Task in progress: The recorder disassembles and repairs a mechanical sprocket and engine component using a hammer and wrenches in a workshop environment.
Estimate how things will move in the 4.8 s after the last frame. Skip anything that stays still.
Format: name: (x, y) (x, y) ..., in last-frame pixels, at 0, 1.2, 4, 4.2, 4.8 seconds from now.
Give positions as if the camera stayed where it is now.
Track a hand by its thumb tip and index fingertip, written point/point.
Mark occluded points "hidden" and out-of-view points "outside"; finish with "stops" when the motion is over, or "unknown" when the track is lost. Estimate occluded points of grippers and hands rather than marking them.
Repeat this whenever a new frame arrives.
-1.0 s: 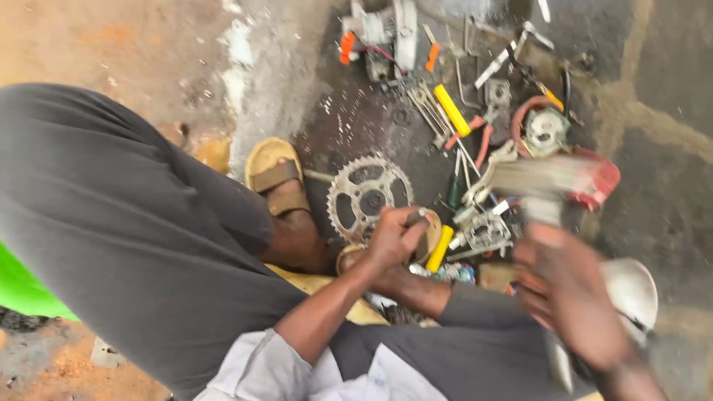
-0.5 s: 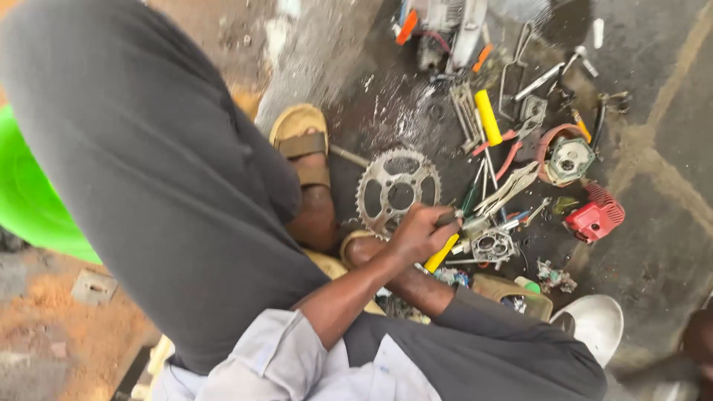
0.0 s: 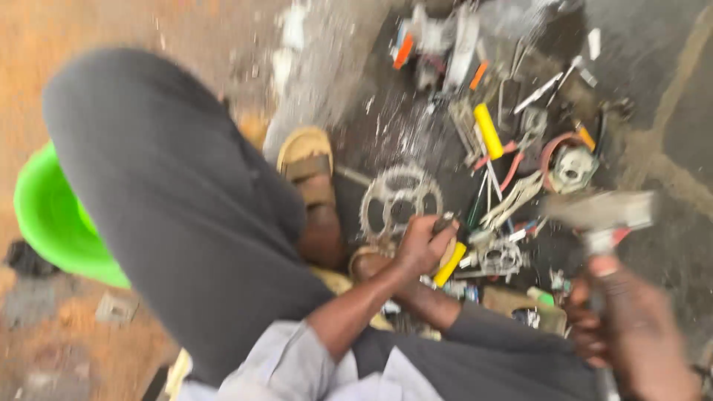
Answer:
metal hammer: (602, 254) (482, 293) hidden (505, 304) (513, 292)
short steel punch rod: (442, 223) (438, 228) (444, 246) (439, 252) (436, 231)
left hand: (456, 223)/(446, 230) (458, 228)/(440, 245) (451, 249)/(442, 248) (455, 257)/(451, 260) (455, 238)/(443, 252)
right hand: (602, 263)/(580, 298) (479, 284)/(472, 304) unknown

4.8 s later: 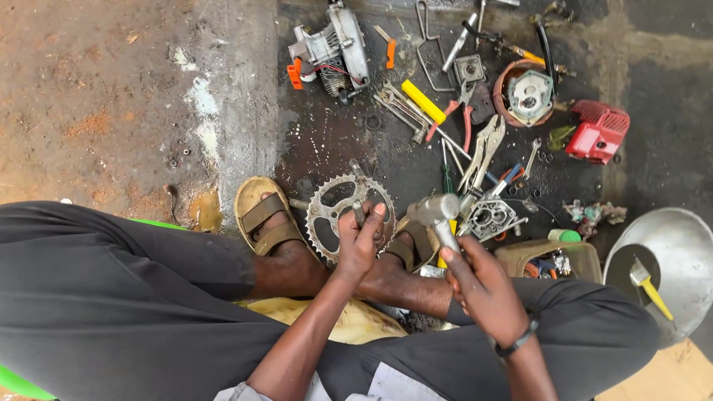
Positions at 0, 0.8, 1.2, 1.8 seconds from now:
metal hammer: (448, 239) (442, 239) (429, 235) hidden
short steel punch rod: (359, 212) (367, 238) (373, 232) (376, 226)
left hand: (381, 210)/(376, 229) (390, 225)/(374, 244) (390, 225)/(385, 230) (386, 220)/(388, 223)
right hand: (444, 254)/(444, 266) (435, 244)/(434, 250) (430, 253)/(435, 236) (659, 237)/(628, 236)

